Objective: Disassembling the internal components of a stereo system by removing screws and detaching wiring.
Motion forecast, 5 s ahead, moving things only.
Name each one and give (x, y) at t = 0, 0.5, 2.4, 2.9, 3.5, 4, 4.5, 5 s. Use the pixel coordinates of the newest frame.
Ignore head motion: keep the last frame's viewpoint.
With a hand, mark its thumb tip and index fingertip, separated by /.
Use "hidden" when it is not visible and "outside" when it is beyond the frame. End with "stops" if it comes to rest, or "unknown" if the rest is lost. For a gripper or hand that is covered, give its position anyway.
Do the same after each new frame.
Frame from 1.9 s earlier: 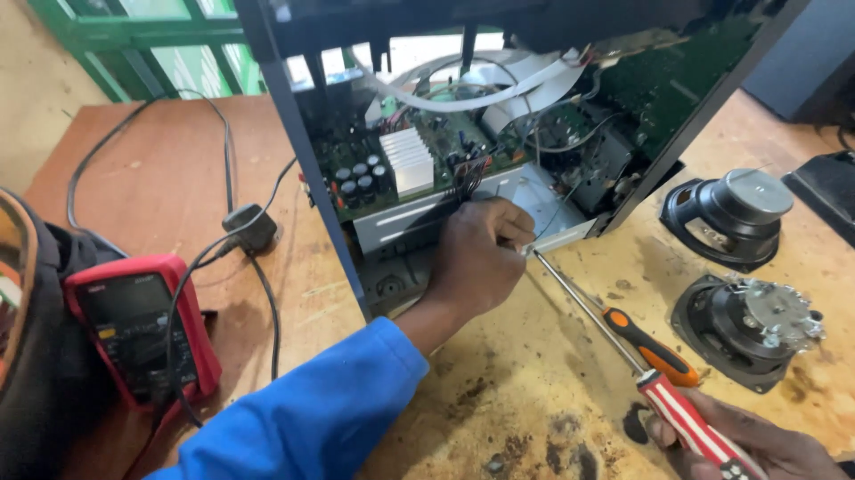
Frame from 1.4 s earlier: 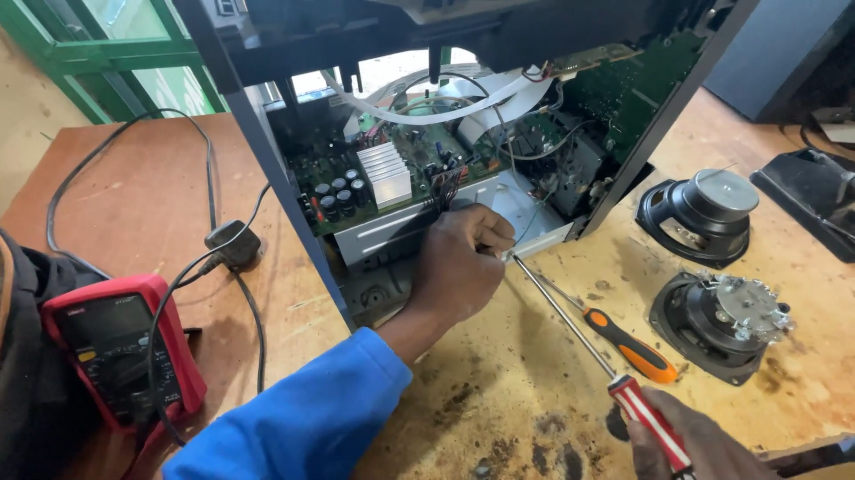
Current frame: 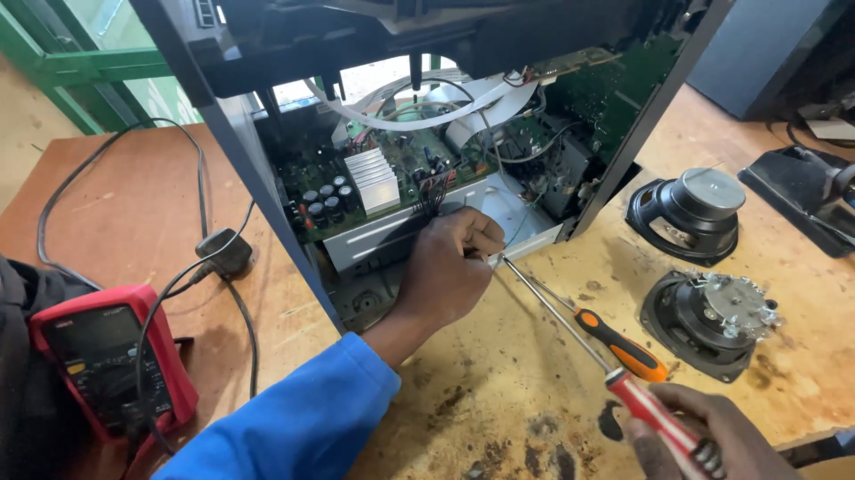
left hand: (481, 258)/(501, 240) (479, 258)/(497, 244) (511, 238)/(510, 247) (504, 236)/(504, 247) (508, 236)/(505, 247) (509, 234)/(504, 248) (500, 228)/(497, 240) (502, 221)/(500, 233)
right hand: (648, 424)/(655, 395) (634, 419)/(637, 394) (633, 432)/(637, 411) (690, 426)/(662, 426) (633, 448)/(659, 425) (642, 460)/(658, 416) (641, 447)/(672, 431) (651, 438)/(664, 430)

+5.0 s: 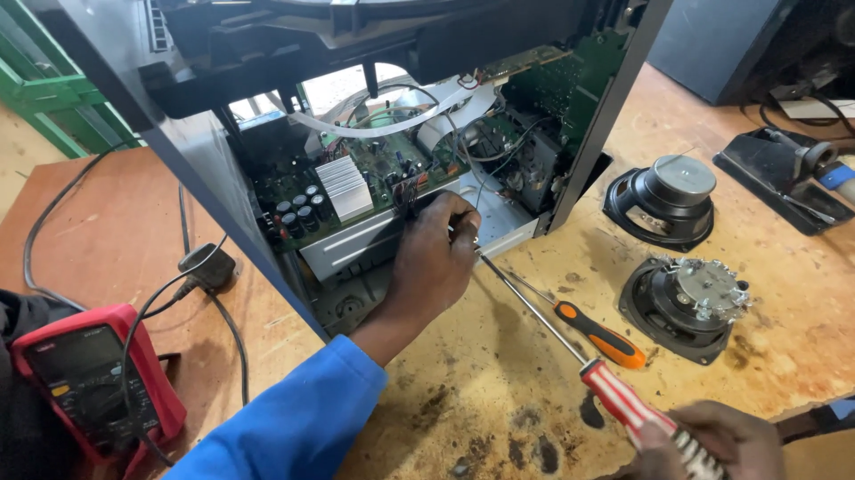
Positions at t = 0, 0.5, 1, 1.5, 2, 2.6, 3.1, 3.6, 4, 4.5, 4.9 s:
screwdriver with stars-and-stripes handle: (590, 368) (590, 366) (571, 330) (569, 340) (579, 328) (574, 332) (577, 332) (584, 324) (583, 324) (591, 319) (596, 318)
left hand: (475, 219)/(474, 231) (471, 216)/(472, 225) (464, 196)/(463, 207) (464, 202)/(467, 209) (462, 201)/(464, 206) (463, 202)/(463, 209) (465, 204)/(465, 212) stops
right hand: (635, 423)/(649, 415) (642, 413)/(648, 408) (602, 384)/(614, 359) (585, 374)/(586, 331) (657, 356)/(596, 350) (595, 371)/(603, 340) (593, 374)/(608, 343) (637, 363)/(654, 350) (659, 355)/(651, 361) (647, 362)/(678, 353) (667, 359)/(688, 349)

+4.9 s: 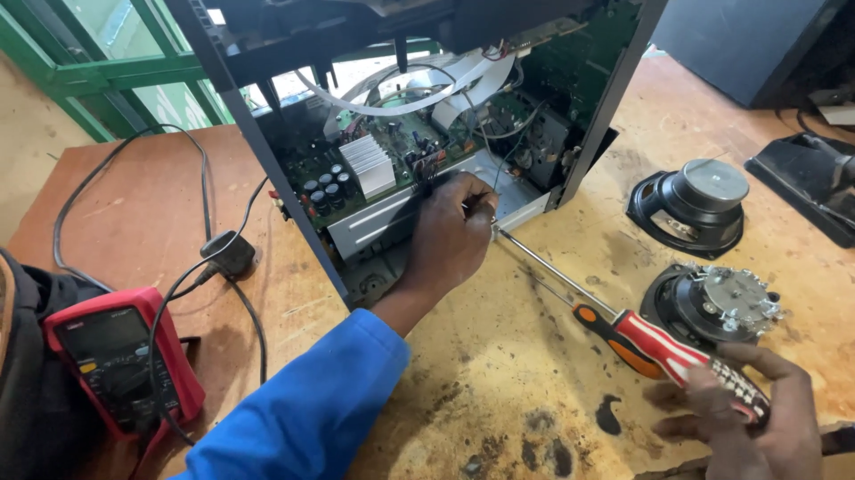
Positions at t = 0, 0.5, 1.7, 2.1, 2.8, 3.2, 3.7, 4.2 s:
screwdriver with stars-and-stripes handle: (623, 319) (617, 324) (631, 335) (623, 329) (619, 326) (609, 333) stops
left hand: (490, 199)/(489, 210) (490, 198)/(490, 210) (505, 209)/(507, 222) (504, 211)/(507, 216) stops
right hand: (697, 365)/(719, 356) (659, 364)/(676, 354) (676, 378)/(694, 368) (668, 368)/(684, 356) (661, 366)/(677, 354) (645, 377)/(666, 367) (630, 381)/(645, 367) (633, 376)/(647, 372)

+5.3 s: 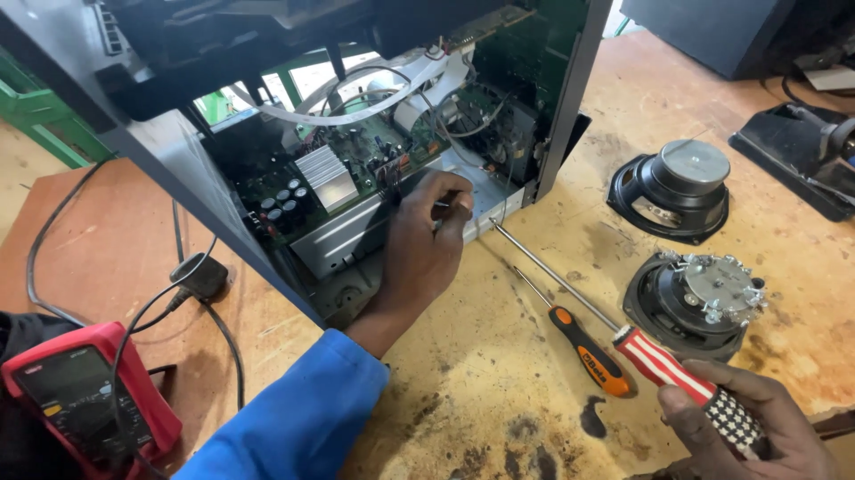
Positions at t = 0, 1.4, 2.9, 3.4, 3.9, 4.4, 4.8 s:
screwdriver with stars-and-stripes handle: (624, 335) (642, 336) (737, 345) (697, 347) (668, 352) (624, 352) (606, 341)
small orange and black screwdriver: (573, 329) (573, 329) (610, 289) (597, 278) stops
left hand: (471, 197)/(476, 197) (491, 226)/(504, 225) (578, 277)/(607, 264) (498, 201)/(507, 212) (465, 202)/(474, 202) (473, 209)/(472, 189) (470, 212)/(470, 191)
right hand: (663, 387)/(684, 372) (699, 386)/(700, 365) (817, 415)/(783, 381) (766, 415)/(746, 386) (733, 411)/(723, 387) (664, 401)/(680, 385) (651, 383)/(671, 368)

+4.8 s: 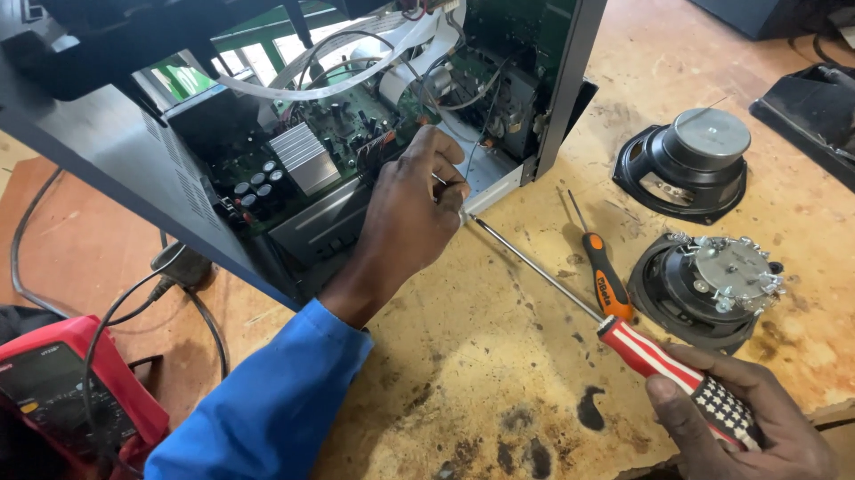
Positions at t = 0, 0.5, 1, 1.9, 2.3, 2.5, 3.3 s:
screwdriver with stars-and-stripes handle: (608, 325) (600, 321) (596, 317) (592, 313) (594, 307) stops
left hand: (462, 188)/(461, 164) (461, 189)/(462, 166) (463, 189)/(461, 166) (466, 188)/(460, 170) (463, 186)/(453, 169) (463, 186)/(452, 169) (453, 188)/(443, 168)
right hand: (655, 371)/(677, 355) (647, 367)/(671, 345) (642, 358)/(664, 343) (664, 365)/(699, 357) (698, 389)/(721, 354) (740, 367)/(700, 346) (720, 365)/(707, 351)

